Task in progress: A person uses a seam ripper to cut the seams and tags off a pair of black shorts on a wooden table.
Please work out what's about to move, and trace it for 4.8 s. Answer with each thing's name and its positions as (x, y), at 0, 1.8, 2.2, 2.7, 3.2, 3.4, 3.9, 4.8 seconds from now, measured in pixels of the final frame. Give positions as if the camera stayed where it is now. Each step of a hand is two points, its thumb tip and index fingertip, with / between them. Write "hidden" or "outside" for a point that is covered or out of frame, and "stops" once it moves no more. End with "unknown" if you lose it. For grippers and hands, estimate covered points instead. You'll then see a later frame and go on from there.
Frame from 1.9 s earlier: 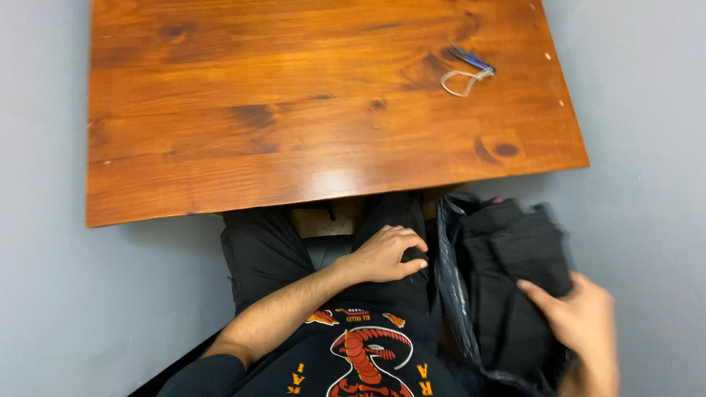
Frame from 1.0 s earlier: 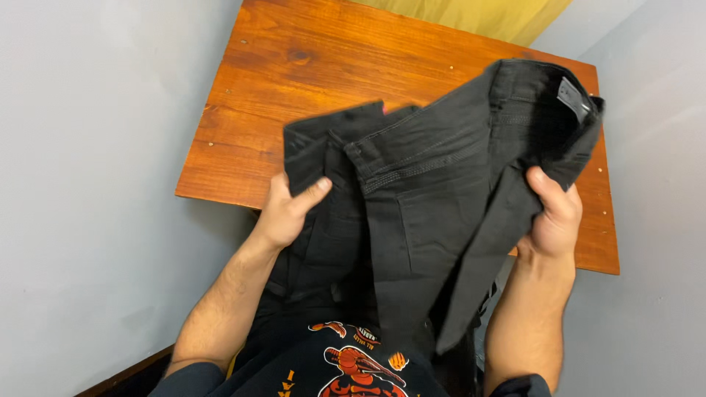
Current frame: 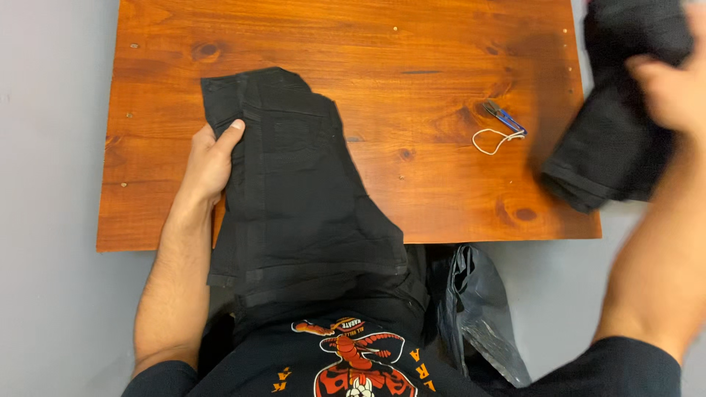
black shorts with pink label: (292, 221) (260, 182) (296, 206) (292, 186) (330, 179) (332, 172) (332, 171) (335, 165)
folded black shorts: (618, 116) (495, 46) stops
folded black shorts with pink label: (292, 176) (572, 132) (557, 129) stops
left hand: (241, 127)/(247, 115) (238, 150)/(239, 134) (290, 228)/(284, 230) (123, 170)/(138, 168) (270, 131)/(262, 109) (338, 127)/(324, 102) (299, 124)/(279, 122) (349, 96)/(337, 120)
right hand: (610, 75)/(622, 41) (596, 124)/(593, 126) (404, 196)/(389, 162) (413, 175)/(414, 137) (390, 116)/(388, 81) (352, 113)/(351, 94) (368, 105)/(386, 113) (374, 101)/(374, 101)

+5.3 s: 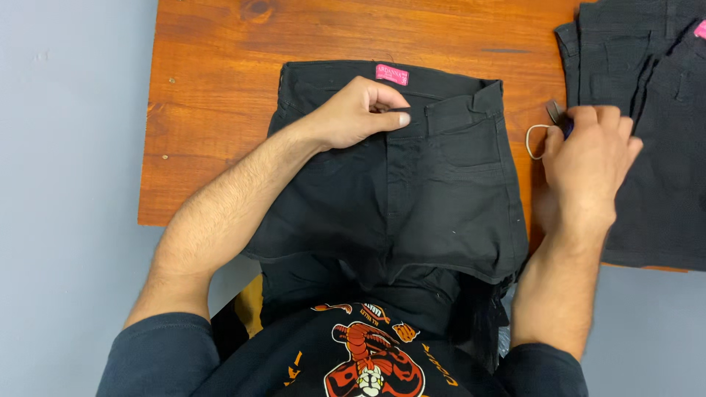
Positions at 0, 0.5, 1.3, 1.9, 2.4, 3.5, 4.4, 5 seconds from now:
black shorts with pink label: (388, 176) (386, 174) (382, 175) (381, 178) stops
blue thread snips with string loop: (560, 119) (567, 104) (437, 122) (438, 121) (451, 102) (418, 60) (414, 69) (408, 71)
left hand: (412, 124)/(415, 127) (412, 113)/(372, 125) (401, 115)/(413, 125) (406, 114)/(416, 124) (362, 53)/(371, 55) (370, 63)/(378, 46) (381, 83)/(379, 49) (383, 84)/(379, 48)
right hand: (558, 133)/(572, 121) (583, 113)/(579, 112) (422, 132)/(422, 117) (423, 129)/(423, 118) (440, 112)/(443, 92) (412, 75)/(411, 51) (403, 88)/(406, 67) (395, 82)/(400, 73)

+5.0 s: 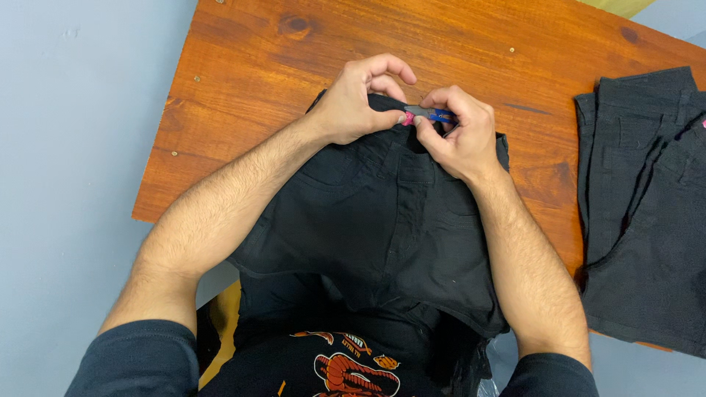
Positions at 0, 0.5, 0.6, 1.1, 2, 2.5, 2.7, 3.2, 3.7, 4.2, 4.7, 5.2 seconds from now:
black shorts with pink label: (386, 212) (387, 212) (388, 210) (396, 199) (366, 215) (366, 215) (364, 214) (364, 214) (368, 214) (367, 210) stops
blue thread snips with string loop: (436, 115) (456, 117) (458, 118) (489, 107) (425, 185) (430, 180) (430, 178) (433, 180) (454, 134) (445, 133) (436, 135) (440, 131)
left hand: (409, 123)/(412, 89) (411, 105)/(411, 101) (408, 97)/(405, 95) (419, 68)/(396, 84) (401, 163)/(398, 161) (402, 158)/(402, 154) (399, 158)/(397, 160) (396, 150)/(400, 150) (403, 139)/(403, 140) (404, 134)/(404, 137) (408, 128)/(408, 133) (337, 40)/(355, 55)
right hand: (421, 122)/(427, 114) (425, 119)/(429, 110) (428, 115)/(433, 117) (473, 83)/(476, 82) (427, 158)/(421, 165) (427, 161)/(420, 165) (429, 164)/(422, 165) (420, 178)/(422, 159) (441, 151)/(437, 139) (434, 146)/(433, 134) (423, 142)/(430, 139) (411, 144)/(431, 136)

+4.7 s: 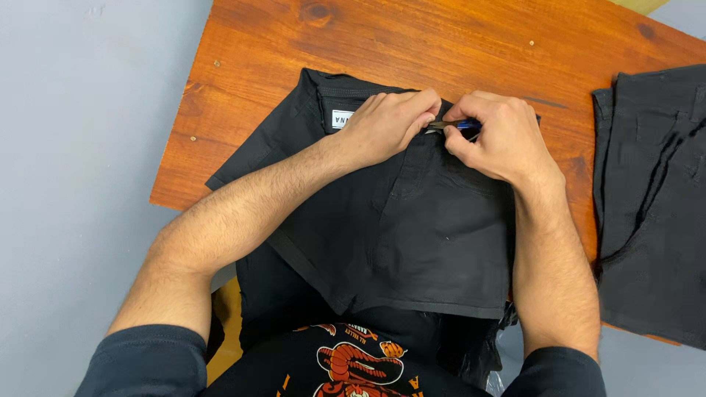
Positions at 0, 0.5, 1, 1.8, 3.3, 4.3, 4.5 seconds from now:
black shorts with pink label: (386, 198) (389, 198) (390, 196) (390, 203) (393, 218) (387, 207) (387, 208)
blue thread snips with string loop: (458, 126) (461, 122) (449, 130) (467, 128) (477, 144) (464, 120) (461, 122)
left hand: (431, 119)/(430, 123) (369, 26)/(384, 42) (417, 104)/(417, 96) (442, 111)/(437, 118) (437, 147)/(427, 136) (452, 109)/(444, 121) (451, 109)/(445, 124)
right hand: (444, 133)/(451, 130) (430, 135)/(451, 128) (433, 141)/(440, 137) (440, 128)/(451, 132) (435, 158)/(443, 147) (471, 122)/(455, 146) (467, 126)/(455, 148)

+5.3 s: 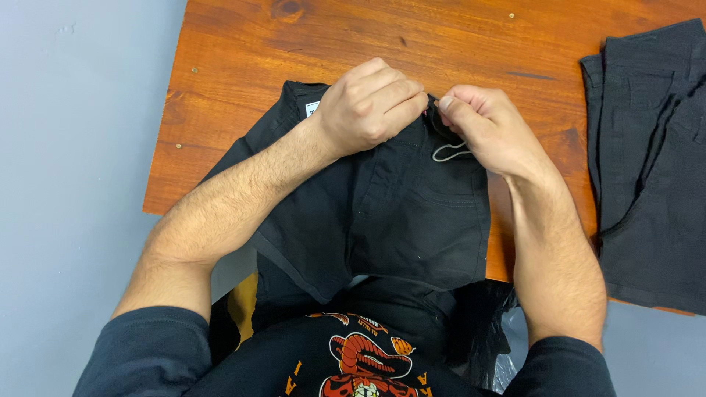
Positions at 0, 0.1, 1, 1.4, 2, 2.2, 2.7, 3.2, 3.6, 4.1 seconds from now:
black shorts with pink label: (370, 193) (368, 193) (371, 194) (378, 192) (369, 197) (367, 201) (356, 222) (344, 236) (340, 217) (360, 195)
blue thread snips with string loop: (441, 106) (452, 95) (450, 88) (475, 93) (465, 95) (471, 100) (492, 146) (476, 184) (459, 160) (461, 110)
left hand: (421, 89)/(420, 106) (424, 94)/(422, 106) (430, 101)/(423, 104) (416, 105)/(419, 99) (399, 113)/(404, 108) (384, 111)/(386, 107) (390, 143)/(395, 143) (365, 144)/(373, 151) (429, 133)/(398, 117) (423, 112)/(406, 118)
right hand: (446, 105)/(456, 134) (453, 98)/(459, 124) (436, 110)/(448, 113) (435, 103)/(443, 94) (431, 110)/(432, 98) (435, 112)/(436, 102) (445, 138)/(450, 135) (435, 160)/(431, 164) (425, 138)/(423, 141) (426, 109)/(424, 93)

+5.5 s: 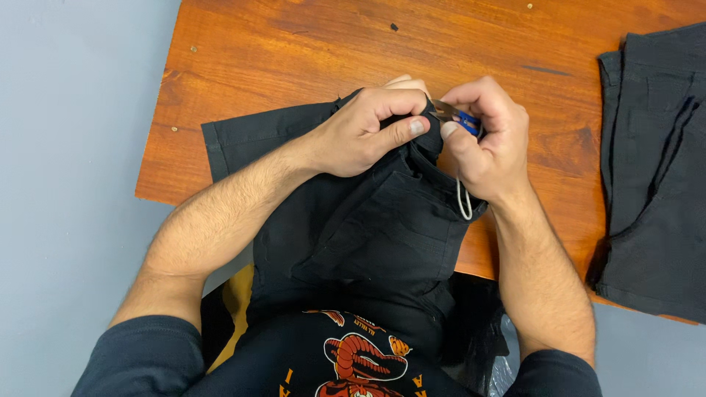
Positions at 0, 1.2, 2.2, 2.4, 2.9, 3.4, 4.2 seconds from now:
black shorts with pink label: (359, 204) (362, 208) (381, 174) (372, 184) (385, 192) stops
blue thread snips with string loop: (461, 119) (459, 127) (539, 121) (462, 170) (523, 119) (495, 128) (500, 124)
left hand: (429, 125)/(411, 145) (430, 135)/(399, 147) (436, 86)/(449, 93) (442, 100)/(441, 101) (457, 118)/(443, 130) (461, 130)/(444, 135) (460, 133)/(449, 137)
right hand: (445, 128)/(442, 106) (446, 128)/(450, 130) (488, 101)/(496, 102) (457, 127)/(455, 133) (506, 129)/(516, 99) (484, 128)/(488, 111) (482, 131)/(488, 114)

